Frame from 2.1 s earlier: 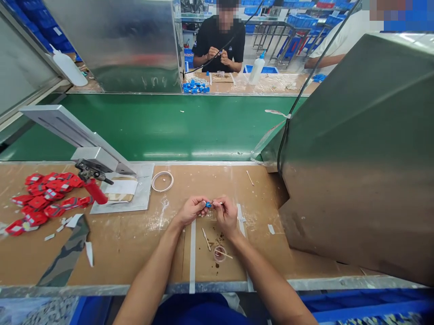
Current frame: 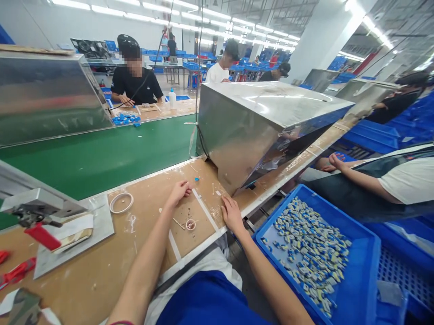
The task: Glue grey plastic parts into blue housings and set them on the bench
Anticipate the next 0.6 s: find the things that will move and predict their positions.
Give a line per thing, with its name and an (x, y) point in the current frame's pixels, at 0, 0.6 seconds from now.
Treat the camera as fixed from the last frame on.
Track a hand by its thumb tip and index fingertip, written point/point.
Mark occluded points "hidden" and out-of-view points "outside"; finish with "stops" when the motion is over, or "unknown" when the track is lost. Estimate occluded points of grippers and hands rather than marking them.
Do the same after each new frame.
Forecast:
left hand: (195, 182)/(192, 183) (152, 237)/(154, 236)

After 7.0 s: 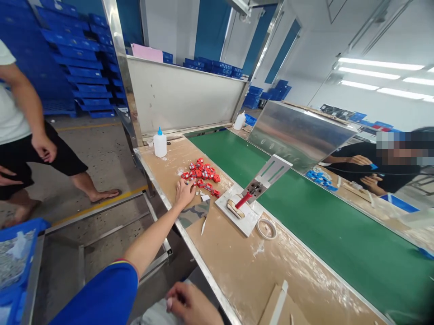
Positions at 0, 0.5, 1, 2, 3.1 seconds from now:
red toy car body: (188, 181) (191, 182) (205, 173) (223, 177) (206, 166)
left hand: (194, 187)/(195, 179) (192, 181)/(191, 172) (206, 174)/(204, 174) (223, 180)/(224, 174) (206, 168)/(203, 164)
right hand: (166, 289)/(166, 292) (215, 211)/(208, 215) (215, 208)/(206, 213) stops

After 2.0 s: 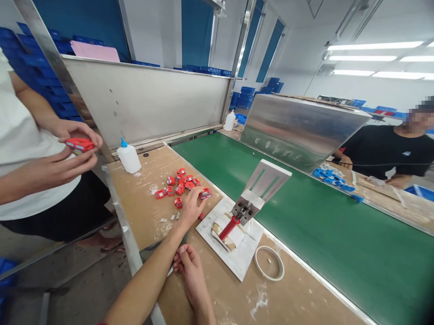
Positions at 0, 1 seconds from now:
red toy car body: (205, 194) (181, 182)
left hand: (205, 198)/(206, 191) (180, 185)/(177, 181)

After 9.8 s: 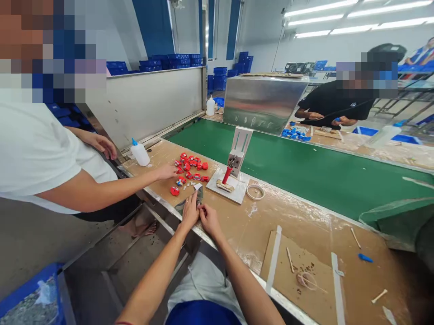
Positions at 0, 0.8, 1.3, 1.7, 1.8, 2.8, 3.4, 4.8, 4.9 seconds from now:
left hand: (197, 206)/(198, 192) (208, 201)/(212, 201) (206, 199)/(210, 200) (206, 199)/(210, 200) (207, 199)/(210, 200) (206, 200)/(209, 201) (207, 201)/(210, 202) (271, 191)/(273, 193) (281, 198)/(283, 199)
right hand: (201, 211)/(197, 212) (206, 222)/(201, 226) (207, 221)/(202, 226) (207, 221)/(203, 226) (207, 221)/(203, 227) (206, 222)/(203, 228) (206, 222)/(202, 226) outside outside/(354, 321)

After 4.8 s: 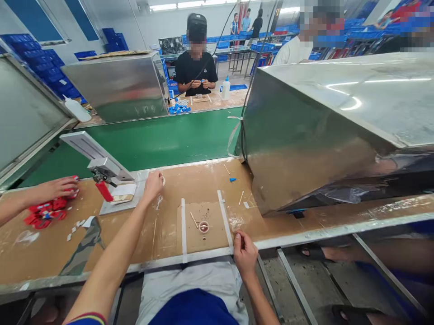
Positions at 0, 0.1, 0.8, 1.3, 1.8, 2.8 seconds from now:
small blue plastic housing: (233, 180) (233, 180) (224, 188) (208, 240) (207, 242) (232, 162)
tiny grey plastic part: hidden (170, 177) (185, 233) (203, 240) (205, 242) hidden
left hand: (162, 178)/(164, 179) (170, 180)/(172, 180) (185, 233)/(188, 236) (200, 239)/(204, 243) (193, 249)/(202, 241) (156, 233)/(160, 233)
right hand: (238, 234)/(233, 232) (237, 231)/(232, 230) (222, 192)/(220, 192) (207, 242)/(201, 238) (208, 246)/(204, 243) (231, 163)/(234, 161)

